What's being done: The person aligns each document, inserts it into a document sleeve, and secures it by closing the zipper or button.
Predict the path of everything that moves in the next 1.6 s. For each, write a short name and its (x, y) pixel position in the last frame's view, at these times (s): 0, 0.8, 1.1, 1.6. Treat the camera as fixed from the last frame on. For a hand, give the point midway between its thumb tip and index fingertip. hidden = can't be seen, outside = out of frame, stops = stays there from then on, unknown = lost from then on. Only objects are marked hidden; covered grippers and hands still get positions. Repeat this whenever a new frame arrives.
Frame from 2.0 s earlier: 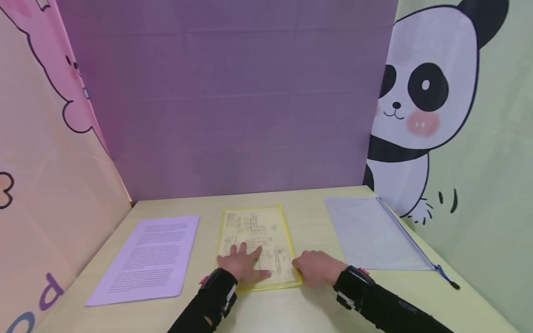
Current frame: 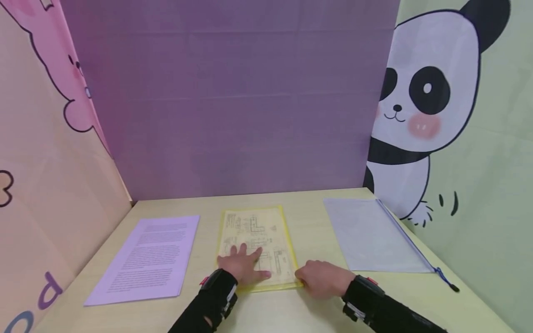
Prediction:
right hand: (305, 286) (307, 286) (309, 280) (296, 267)

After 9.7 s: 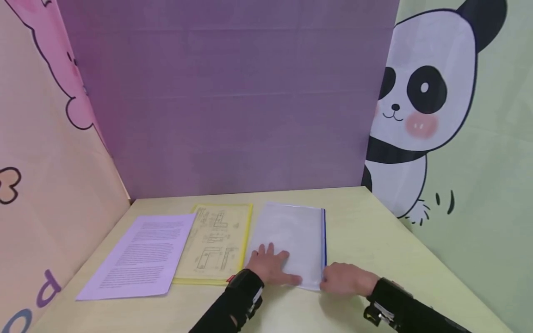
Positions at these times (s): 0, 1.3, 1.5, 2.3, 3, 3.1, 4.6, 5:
right hand: (327, 288) (310, 294) (310, 293) (313, 289) (314, 286) (315, 286) (321, 275) (322, 274)

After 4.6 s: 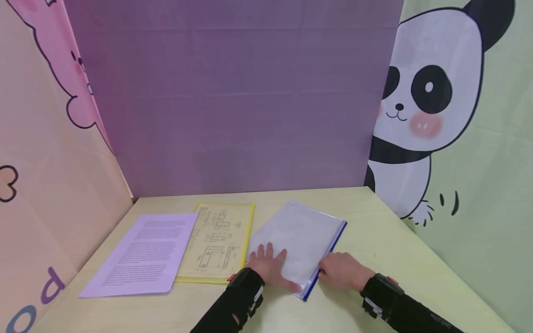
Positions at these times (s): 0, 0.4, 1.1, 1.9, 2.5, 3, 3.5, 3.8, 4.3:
right hand: (324, 275) (324, 274) (327, 269) (331, 263) (332, 262) (334, 258) (334, 256) (335, 254) (338, 251)

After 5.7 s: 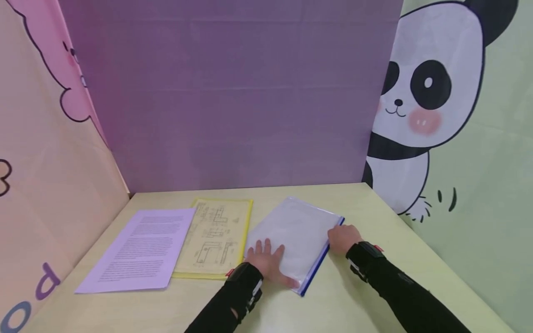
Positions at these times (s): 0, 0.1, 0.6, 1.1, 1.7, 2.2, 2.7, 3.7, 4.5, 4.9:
right hand: (337, 243) (338, 243) (338, 239) (339, 238) (341, 236) (341, 235) (342, 232) (344, 228) (348, 227) (351, 226)

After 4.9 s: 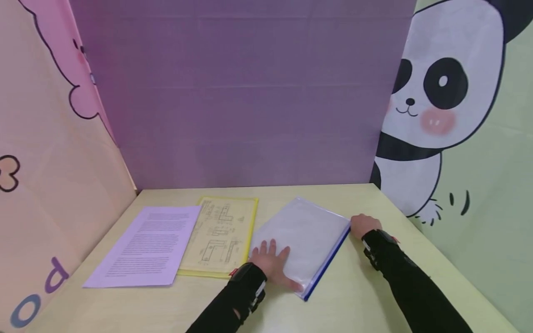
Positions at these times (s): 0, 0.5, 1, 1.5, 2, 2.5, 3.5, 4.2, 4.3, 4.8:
clear document sleeve with blue zipper: (301, 243) (301, 243) (301, 243) (302, 244) (302, 244) (302, 245) (294, 241) (290, 238) stops
right hand: (358, 228) (358, 228) (359, 229) (359, 230) (331, 243) (313, 265) (310, 257) (309, 248) (310, 248) (300, 256)

